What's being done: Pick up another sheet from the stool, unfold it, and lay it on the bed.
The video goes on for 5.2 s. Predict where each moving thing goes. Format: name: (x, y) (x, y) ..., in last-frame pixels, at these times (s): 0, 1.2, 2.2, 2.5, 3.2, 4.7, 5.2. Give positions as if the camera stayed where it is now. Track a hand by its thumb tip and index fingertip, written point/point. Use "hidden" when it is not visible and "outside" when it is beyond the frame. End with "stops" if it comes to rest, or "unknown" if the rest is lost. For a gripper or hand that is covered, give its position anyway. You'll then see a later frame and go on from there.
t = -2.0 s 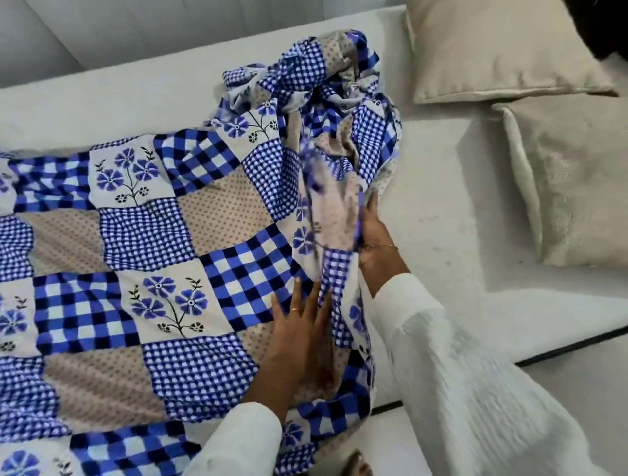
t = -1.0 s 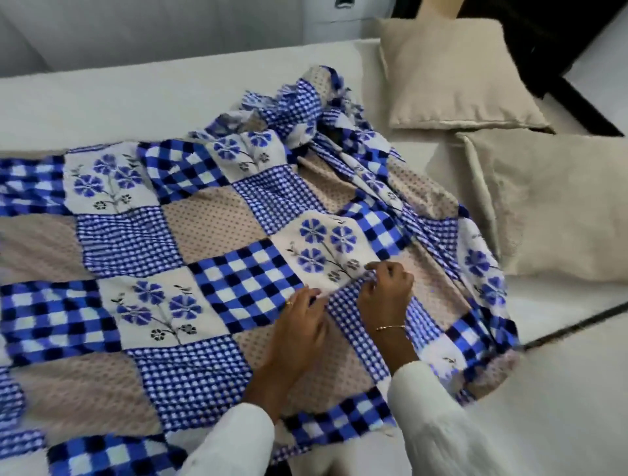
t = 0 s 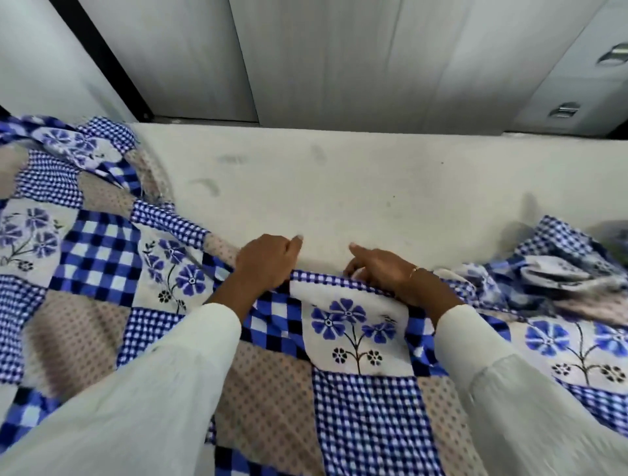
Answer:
blue and beige patchwork bedsheet: (304, 368) (335, 244) (292, 259) (288, 269) (287, 227) (412, 352) (558, 450)
left hand: (299, 240)/(291, 261) (325, 121)/(318, 112) (268, 162)/(256, 171) (202, 183)/(205, 160) (191, 83)/(183, 77) outside outside
right hand: (342, 253)/(347, 286) (410, 126)/(407, 119) (300, 157)/(315, 169) (302, 190)/(310, 192) (338, 89)/(339, 81) outside outside

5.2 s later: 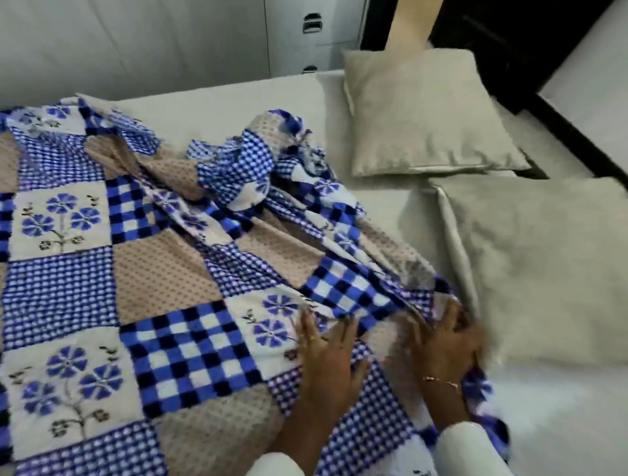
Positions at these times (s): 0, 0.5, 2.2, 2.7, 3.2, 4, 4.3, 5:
blue and beige patchwork bedsheet: (186, 294) (251, 315) (201, 273) (125, 252) (97, 251) (171, 177) (160, 173) (174, 173)
left hand: (368, 357)/(351, 322) (439, 384)/(392, 332) (282, 283)/(230, 252) unknown
right hand: (400, 326)/(441, 309) (433, 314)/(414, 334) (338, 208)/(329, 205) (226, 156)/(216, 151) (224, 200)/(222, 204) (223, 113)/(222, 102) (240, 82)/(234, 82) (285, 88)/(284, 76)

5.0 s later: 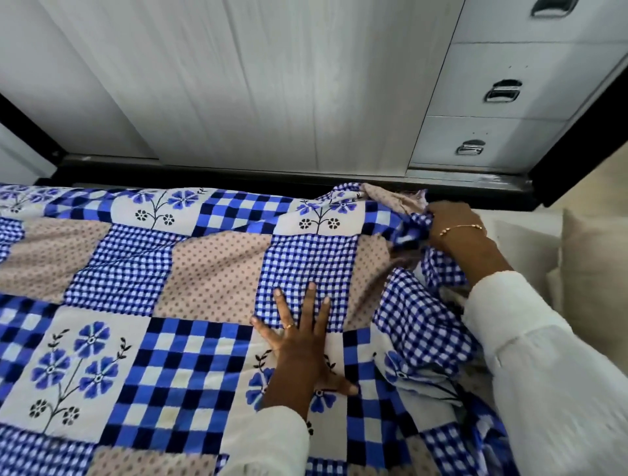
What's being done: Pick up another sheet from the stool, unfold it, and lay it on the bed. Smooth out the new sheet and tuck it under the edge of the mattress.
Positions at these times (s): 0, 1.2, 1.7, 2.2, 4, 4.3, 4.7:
blue and beige patchwork bedsheet: (216, 339) hidden outside hidden hidden outside outside

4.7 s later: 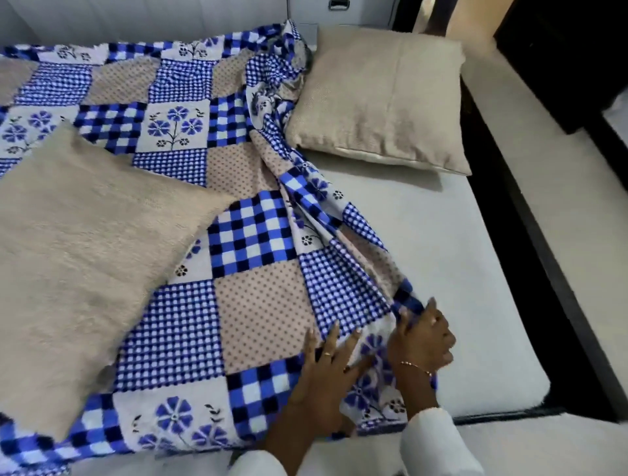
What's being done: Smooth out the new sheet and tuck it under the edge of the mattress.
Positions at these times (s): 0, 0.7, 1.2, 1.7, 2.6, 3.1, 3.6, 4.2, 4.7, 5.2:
blue and beige patchwork bedsheet: (226, 255) (270, 272) (287, 275) (258, 238) (232, 152) (211, 150) (236, 150) (255, 163) (308, 193) (337, 253)
beige square cushion with center seam: (383, 96) (383, 96) (383, 96) (383, 96) (383, 90) (334, 38) (167, 107) stops
left hand: (361, 436)/(357, 349) (453, 438)/(464, 405) (461, 412)/(459, 387) (357, 282)/(342, 264) (354, 206)/(314, 220) (338, 205)/(316, 191) unknown
right hand: (405, 311)/(434, 302) (489, 373)/(485, 370) (509, 369)/(507, 366) (417, 260)/(407, 248) (364, 120)/(356, 127) (307, 66)/(305, 59) (299, 138)/(289, 129) (366, 166)/(360, 172) (498, 243)/(488, 250) (526, 335)/(530, 348)

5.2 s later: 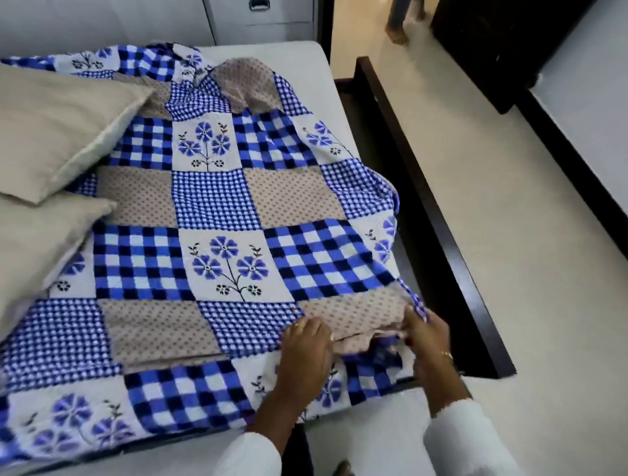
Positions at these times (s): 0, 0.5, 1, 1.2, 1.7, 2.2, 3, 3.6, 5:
blue and beige patchwork bedsheet: (206, 245) (219, 261) (237, 265) (236, 254) (257, 228) (276, 231) (313, 242) (316, 240) (218, 112)
left hand: (330, 340)/(329, 345) (323, 430)/(325, 413) (387, 436)/(373, 431) (378, 369)/(362, 322) (415, 333)/(391, 269) (440, 348)/(424, 295) (445, 311)/(407, 272) (450, 344)/(434, 322) (271, 78)/(272, 81)
right hand: (397, 305)/(398, 317) (367, 390)/(368, 378) (425, 388)/(420, 389) (430, 346)/(421, 335) (392, 266)/(372, 290) (472, 301)/(456, 306) (505, 285)/(505, 287) (518, 309)/(527, 296) (257, 125)/(255, 140)

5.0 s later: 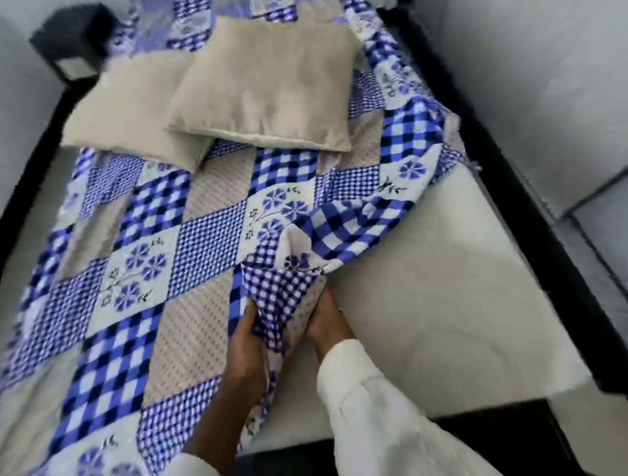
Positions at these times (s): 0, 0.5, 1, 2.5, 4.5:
blue and beige patchwork bedsheet: (211, 226) (303, 245) (305, 286) (136, 278) (121, 295)
left hand: (270, 282)/(292, 285) (461, 463)/(423, 367) outside outside outside/(32, 428)

